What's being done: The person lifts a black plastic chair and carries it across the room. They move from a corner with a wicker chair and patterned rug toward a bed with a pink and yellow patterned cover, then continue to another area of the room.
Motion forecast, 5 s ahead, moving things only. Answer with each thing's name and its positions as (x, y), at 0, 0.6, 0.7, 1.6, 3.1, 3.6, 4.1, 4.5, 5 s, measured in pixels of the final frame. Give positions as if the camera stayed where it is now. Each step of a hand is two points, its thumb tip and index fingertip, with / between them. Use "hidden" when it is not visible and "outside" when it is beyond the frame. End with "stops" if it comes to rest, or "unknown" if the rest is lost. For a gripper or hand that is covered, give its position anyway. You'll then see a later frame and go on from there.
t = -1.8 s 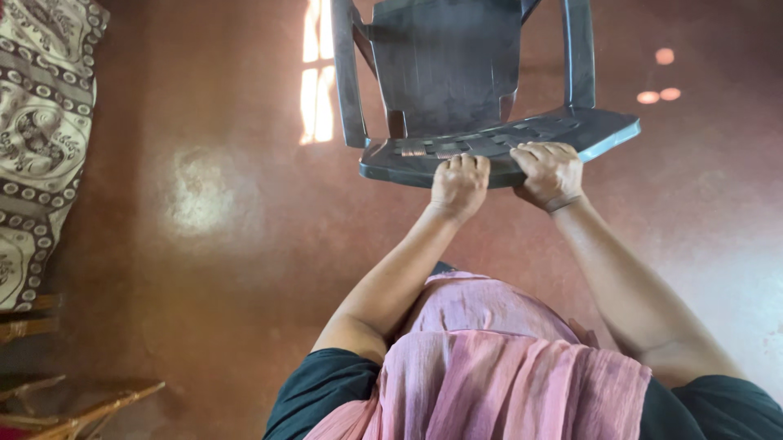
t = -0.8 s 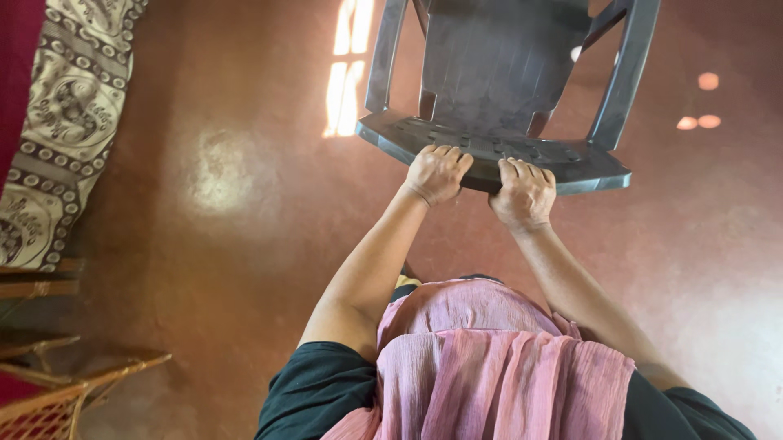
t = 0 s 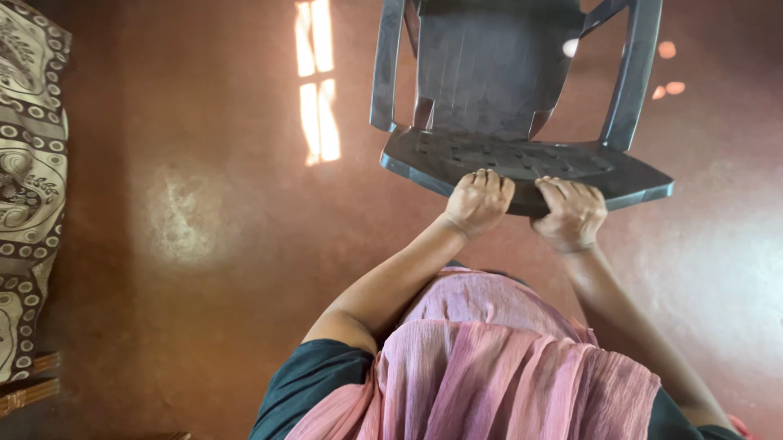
black plastic chair: (499, 100) (488, 89) (488, 83) (548, 50) (566, 8) (508, 7) outside outside outside
left hand: (503, 189)/(498, 183) (506, 171)/(503, 160) (510, 167)/(506, 154) (561, 139)/(558, 125) (533, 102)/(495, 86) (500, 96)/(473, 80) (513, 84)/(474, 74) (538, 63)/(493, 51) (583, 67)/(537, 50)
right hand: (544, 193)/(540, 184) (545, 166)/(542, 160) (550, 162)/(547, 154) (607, 127)/(605, 116) (540, 120)/(551, 89) (502, 96)/(523, 83) (528, 63)/(538, 76) (552, 28)/(558, 39) (602, 25)/(604, 34)

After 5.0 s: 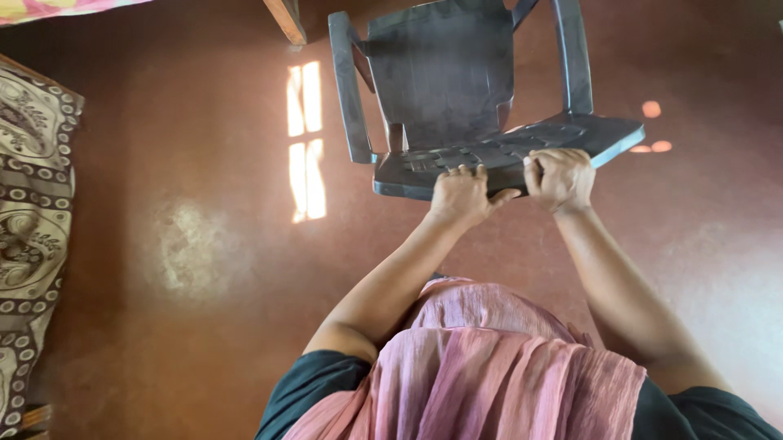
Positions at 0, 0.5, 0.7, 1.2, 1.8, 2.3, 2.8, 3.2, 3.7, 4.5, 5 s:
black plastic chair: (460, 100) (483, 103) (486, 100) (473, 79) (434, 68) (411, 65) (417, 59) (446, 56) (455, 47) (446, 22) (416, 30)
left hand: (514, 195)/(474, 168) (517, 203)/(475, 178) (510, 204)/(471, 176) (469, 175)/(439, 146) (466, 173)/(435, 143) (458, 157)/(434, 123) (494, 147)/(470, 113) (496, 156)/(476, 121) (494, 148)/(469, 123) (431, 110)/(408, 95) (422, 110)/(399, 98)
right hand: (529, 159)/(533, 164) (534, 165)/(539, 170) (529, 169)/(534, 174) (490, 148)/(493, 151) (489, 140)/(490, 146) (483, 118)/(484, 127) (515, 101)/(513, 105) (521, 114)/(519, 117) (523, 110)/(519, 115) (456, 100)/(462, 102) (452, 98)/(455, 101)

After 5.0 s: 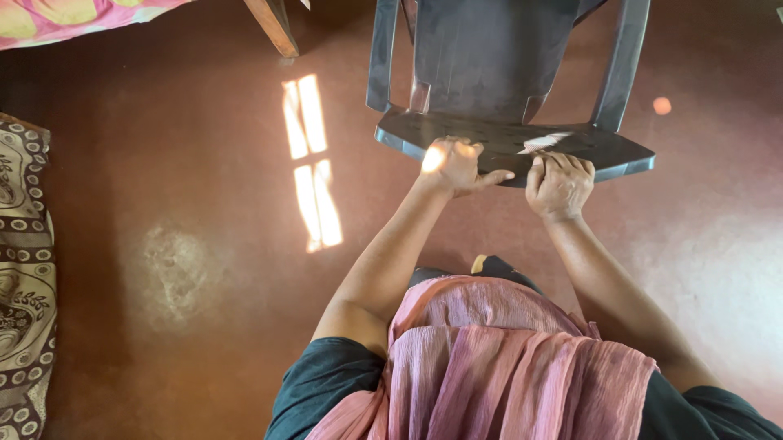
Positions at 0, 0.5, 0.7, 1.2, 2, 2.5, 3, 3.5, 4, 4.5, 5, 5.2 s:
black plastic chair: (494, 86) (504, 68) (510, 56) (526, 29) (555, 17) (542, 3) outside outside outside outside outside outside
left hand: (511, 178)/(472, 158) (517, 167)/(482, 147) (527, 157)/(486, 135) (577, 118)/(525, 110) (599, 104)/(547, 100) (568, 97)/(521, 96) (535, 90)/(492, 85) (509, 79)/(475, 67) (468, 78)/(438, 63) (473, 62)/(444, 42) (490, 14)/(460, 9) (508, 1)/(475, 0)
right hand: (539, 159)/(539, 160) (546, 146)/(547, 150) (555, 130)/(553, 134) (604, 84)/(599, 91) (630, 69)/(623, 77) (599, 69)/(592, 74) (567, 66)/(563, 71) (544, 61)/(542, 64) (498, 67)/(498, 68) (502, 45)/(504, 50) outside/(523, 8) outside

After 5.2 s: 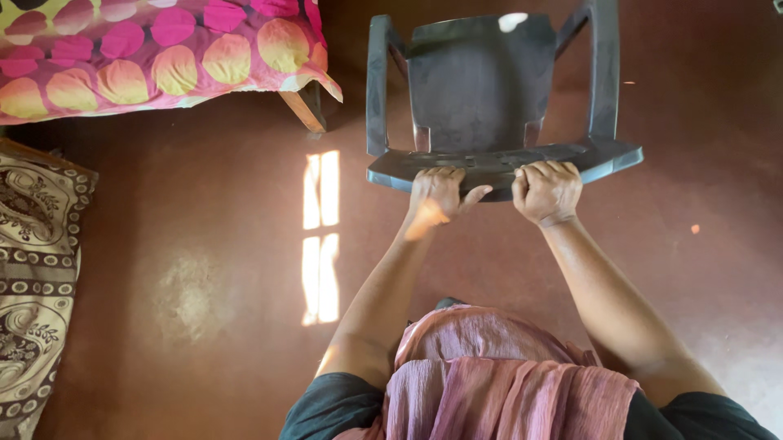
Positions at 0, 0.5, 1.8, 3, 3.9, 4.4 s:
black plastic chair: (487, 110) (520, 103) (543, 91) (498, 50) (497, 19) (517, 13)
left hand: (488, 190)/(460, 175) (554, 182)/(516, 172) (535, 184)/(503, 171) (465, 123)/(446, 105) (488, 89)/(464, 85) (556, 83)/(525, 82)
right hand: (521, 170)/(524, 179) (588, 153)/(583, 162) (573, 166)/(572, 169) (497, 116)/(501, 120) (522, 77)/(524, 82) (591, 58)/(586, 67)

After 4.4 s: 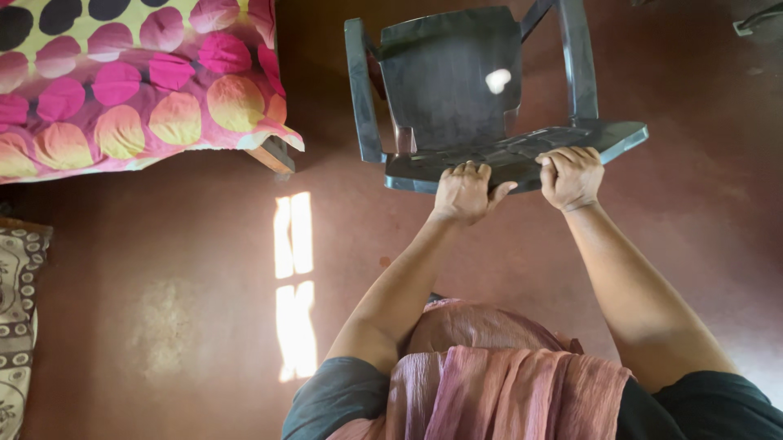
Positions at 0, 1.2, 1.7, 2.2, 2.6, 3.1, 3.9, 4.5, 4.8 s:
black plastic chair: (467, 108) (496, 90) (486, 73) (465, 67) (450, 63) (447, 56) (474, 47) (496, 51) (506, 54)
left hand: (513, 186)/(482, 176) (512, 175)/(480, 172) (479, 158)/(453, 147) (438, 150)/(417, 135) (442, 139)/(419, 128) (444, 137)/(419, 128) (477, 117)/(448, 114) (526, 122)/(494, 120) (522, 124)/(490, 122)
right hand: (548, 158)/(544, 164) (551, 153)/(546, 158) (519, 148)/(516, 147) (472, 144)/(474, 145) (477, 130)/(478, 133) (477, 127)/(478, 130) (512, 102)/(513, 109) (558, 99)/(556, 106) (556, 101)/(554, 107)

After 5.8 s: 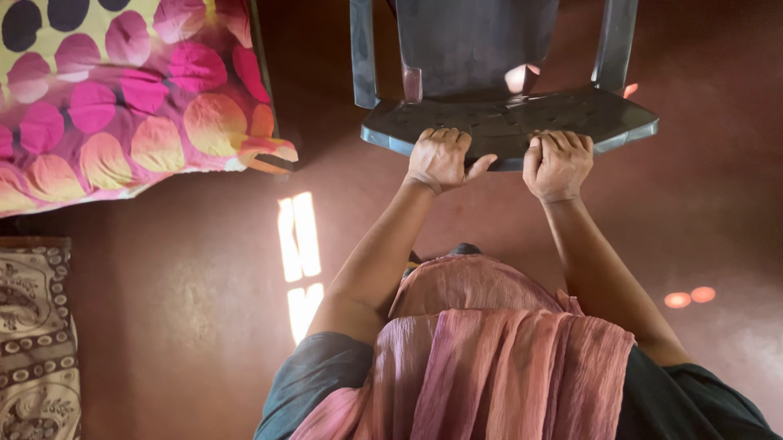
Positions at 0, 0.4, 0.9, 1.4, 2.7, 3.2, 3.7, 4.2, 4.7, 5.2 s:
black plastic chair: (485, 68) (479, 48) (453, 35) (438, 32) outside outside outside outside outside outside
left hand: (492, 158)/(459, 152) (472, 136)/(440, 126) (435, 116)/(409, 105) (434, 106)/(407, 100) (515, 55)/(481, 60) (539, 47)/(504, 53) (532, 34)/(500, 39) (511, 15)/(477, 19) outside (436, 6)/(413, 0)
right hand: (537, 139)/(534, 141) (515, 124)/(515, 125) (473, 107)/(477, 109) (472, 98)/(476, 101) (560, 27)/(556, 38) (581, 24)/(579, 32) (575, 12)/(575, 20) outside/(557, 9) outside/(522, 2) outside/(480, 5)

